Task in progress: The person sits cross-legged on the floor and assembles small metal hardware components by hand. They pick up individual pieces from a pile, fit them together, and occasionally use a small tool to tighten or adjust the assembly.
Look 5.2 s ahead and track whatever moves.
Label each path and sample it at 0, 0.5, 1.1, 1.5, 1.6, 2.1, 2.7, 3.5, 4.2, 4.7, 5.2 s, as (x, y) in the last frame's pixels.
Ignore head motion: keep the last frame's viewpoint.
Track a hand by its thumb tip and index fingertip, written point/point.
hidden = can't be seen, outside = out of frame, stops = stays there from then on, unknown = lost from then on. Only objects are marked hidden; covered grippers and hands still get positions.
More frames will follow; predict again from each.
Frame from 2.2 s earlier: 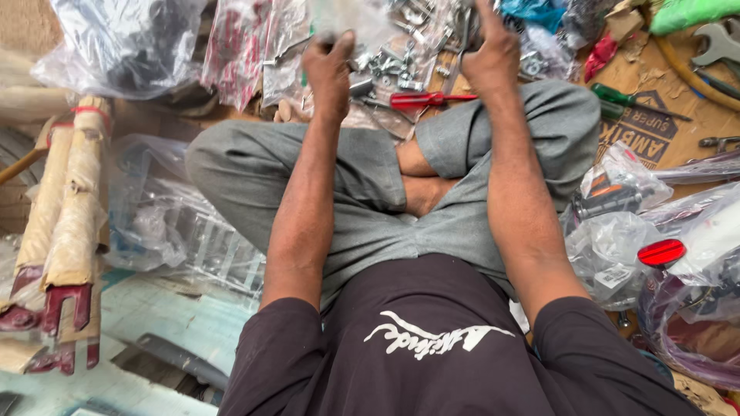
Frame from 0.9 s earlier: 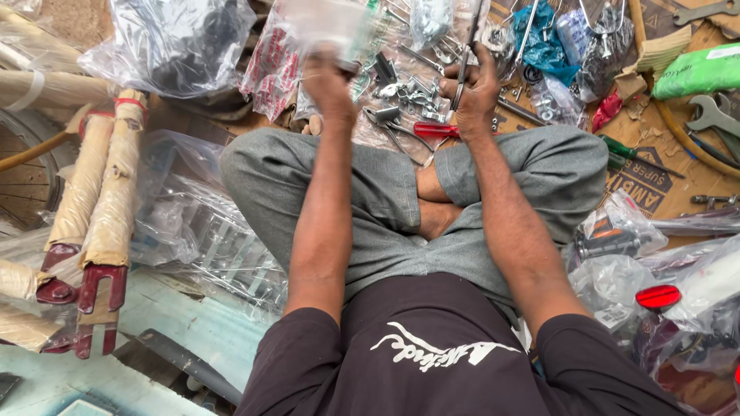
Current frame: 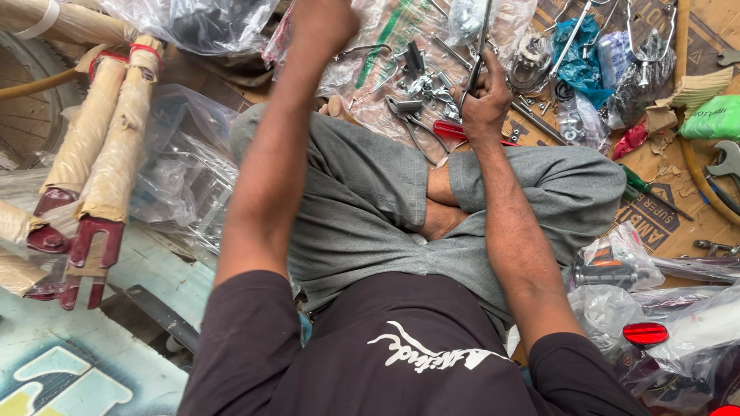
large metal scissors: (479, 60) (470, 58) (554, 51) (573, 44) (575, 41) (578, 78) (502, 145) (496, 107) (631, 59) (620, 79) (620, 81)
small clear plastic hardware packet: (467, 18) (467, 18) (467, 18) (467, 18) (468, 7) (440, 11) (394, 12) (441, 44) (432, 53) (435, 65) (440, 56)
right hand: (456, 88)/(486, 51) (450, 96)/(478, 58) (495, 73)/(532, 47) (501, 66)/(523, 52) (501, 64)/(518, 52) (503, 124)/(465, 114) (480, 150)/(415, 134) (498, 121)/(439, 104) (593, 56)/(615, 53) (597, 89)/(613, 78) (502, 123)/(514, 93)

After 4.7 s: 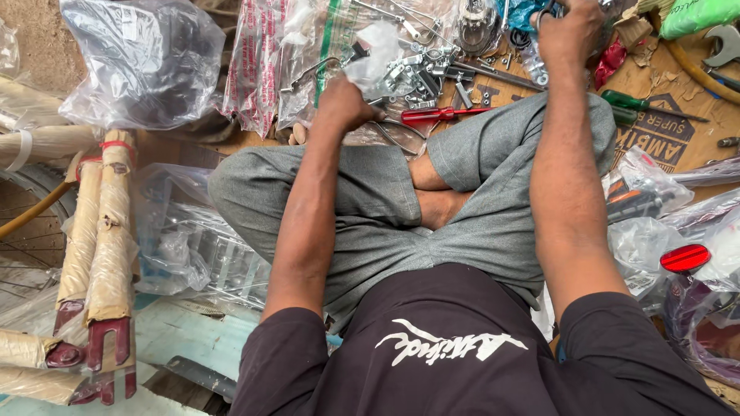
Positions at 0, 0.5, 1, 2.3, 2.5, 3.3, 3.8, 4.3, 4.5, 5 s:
small clear plastic hardware packet: (373, 58) (372, 50) (317, 45) hidden hidden outside stops
black brake pad with metal fittings: hidden hidden hidden (439, 62) (413, 65) (392, 80) (388, 80) (384, 86) (380, 86) (408, 87)
left hand: (384, 111)/(358, 67) (366, 62)/(360, 76) (282, 28)/(278, 42) (330, 77)/(328, 82) (369, 74)/(364, 74) (389, 76)/(394, 64) (394, 82)/(392, 68) (381, 76)/(374, 54) (381, 76)/(369, 54) (312, 57)/(320, 76)
right hand: (542, 21)/(555, 4) (458, 90)/(458, 57) (450, 93)/(458, 75) (437, 72)/(439, 53) (411, 73)/(413, 52) (405, 68)/(398, 64) (406, 76)/(395, 70) (392, 80)/(380, 78) (386, 90)/(380, 81) (401, 85)/(407, 75)

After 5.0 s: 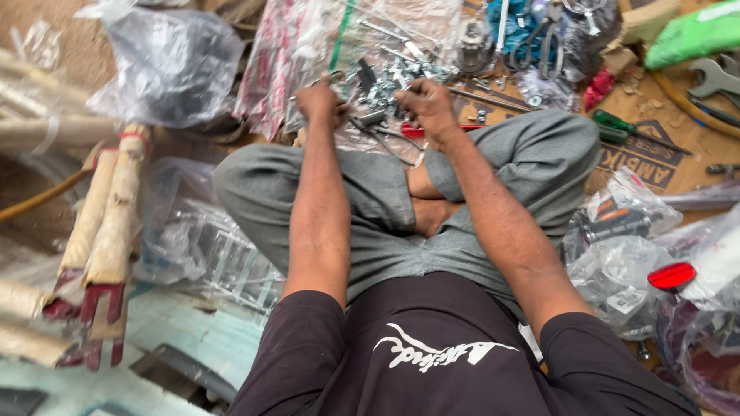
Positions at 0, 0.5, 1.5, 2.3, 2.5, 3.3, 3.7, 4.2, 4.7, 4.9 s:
black brake pad with metal fittings: (405, 99) (411, 104) (391, 109) (402, 109) (390, 108) (404, 103) stops
left hand: (323, 71)/(329, 88) (306, 79)/(313, 87) (394, 117)/(369, 90) (403, 118)/(394, 104) (403, 117)/(392, 102) (412, 109)/(396, 97) (413, 109)/(397, 93) (412, 112)/(399, 91) stops
right hand: (398, 95)/(405, 89) (405, 105)/(408, 98) (402, 108)/(403, 96) (413, 99)/(412, 89) (444, 99)/(437, 82) (421, 94)/(417, 88) (414, 93)/(412, 88) (414, 100)/(413, 96) stops

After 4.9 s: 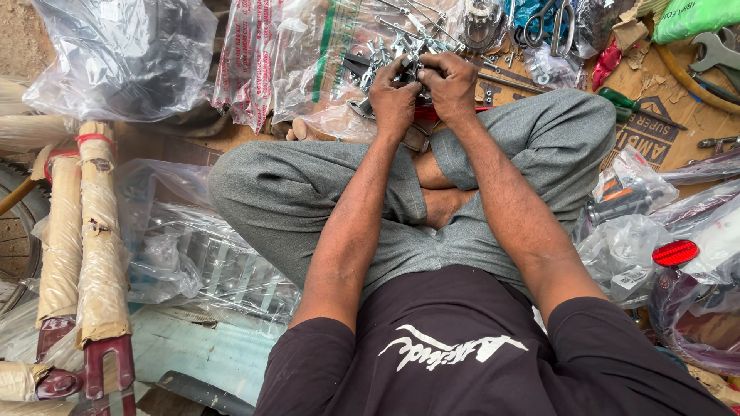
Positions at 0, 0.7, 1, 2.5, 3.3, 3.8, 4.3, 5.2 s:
black brake pad with metal fittings: (409, 70) (408, 75) (401, 76) (406, 69) (443, 43) (437, 49) (434, 49) (394, 87)
flat chrome brake link: hidden hidden hidden hidden (374, 64) (422, 37) (423, 34) hidden
left hand: (418, 83)/(405, 55) (415, 86)/(403, 58) (415, 84)/(403, 58) (387, 55)/(398, 63) (384, 56)/(374, 51) (427, 65)/(425, 56) (420, 63)/(413, 49) (368, 66)/(392, 87)
right hand: (423, 69)/(421, 62) (419, 65)/(427, 78) (416, 67)/(431, 81) (413, 65)/(411, 36) (437, 57)/(439, 35) (434, 63)/(432, 46) (429, 65)/(427, 43) (404, 84)/(403, 76)

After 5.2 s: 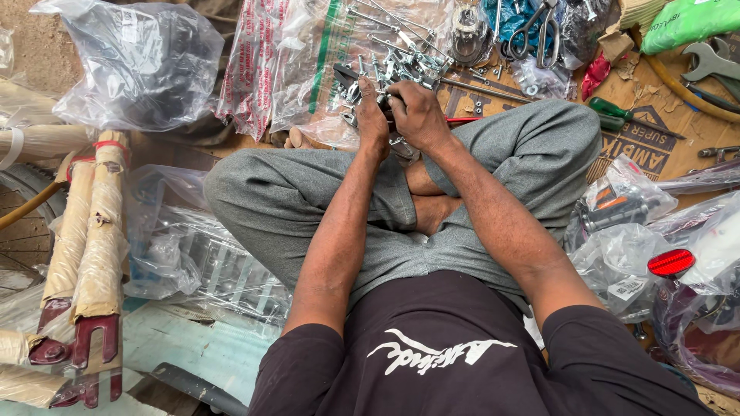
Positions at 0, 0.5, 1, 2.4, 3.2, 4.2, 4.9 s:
black brake pad with metal fittings: (385, 102) (385, 106) (390, 115) (392, 97) (394, 99) (407, 106) (404, 90)
left hand: (360, 83)/(385, 102) (362, 85)/(385, 110) (368, 87)/(385, 115) (382, 89)/(382, 82) (397, 96)/(390, 99) (347, 94)/(336, 105) (381, 95)/(377, 81)
right hand: (394, 98)/(392, 91) (389, 98)/(399, 101) (390, 99)/(397, 109) (397, 80)/(393, 97) (402, 92)/(394, 95) (401, 95)/(398, 90) (419, 82)/(422, 74)

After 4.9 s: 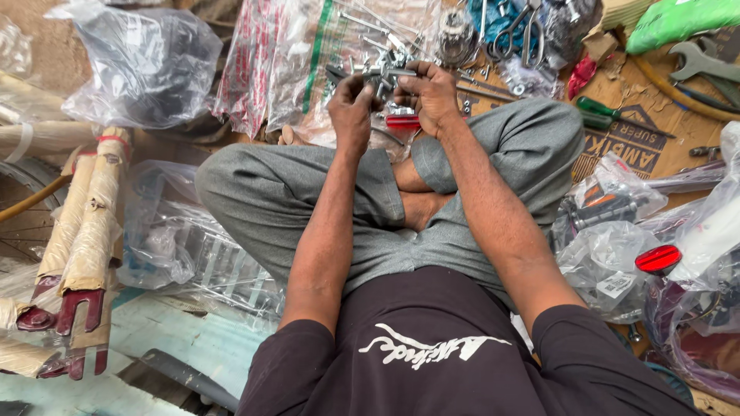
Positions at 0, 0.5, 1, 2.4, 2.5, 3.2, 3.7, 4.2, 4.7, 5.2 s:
black brake pad with metal fittings: (391, 81) (374, 75) (382, 79) (376, 84) (375, 90) (379, 84) (377, 83) (374, 83) (374, 88) (379, 81)
left hand: (369, 85)/(366, 73) (377, 85)/(354, 67) (389, 88)/(381, 74) (384, 90)/(368, 76) stops
right hand: (405, 73)/(408, 66) (387, 74)/(384, 73) (396, 71)/(398, 66) (402, 74)/(393, 68) (402, 73)/(396, 68) (395, 78)/(391, 69) (389, 78)/(388, 73) (381, 75)/(383, 74) (411, 78)/(408, 68) (390, 79)/(392, 74)

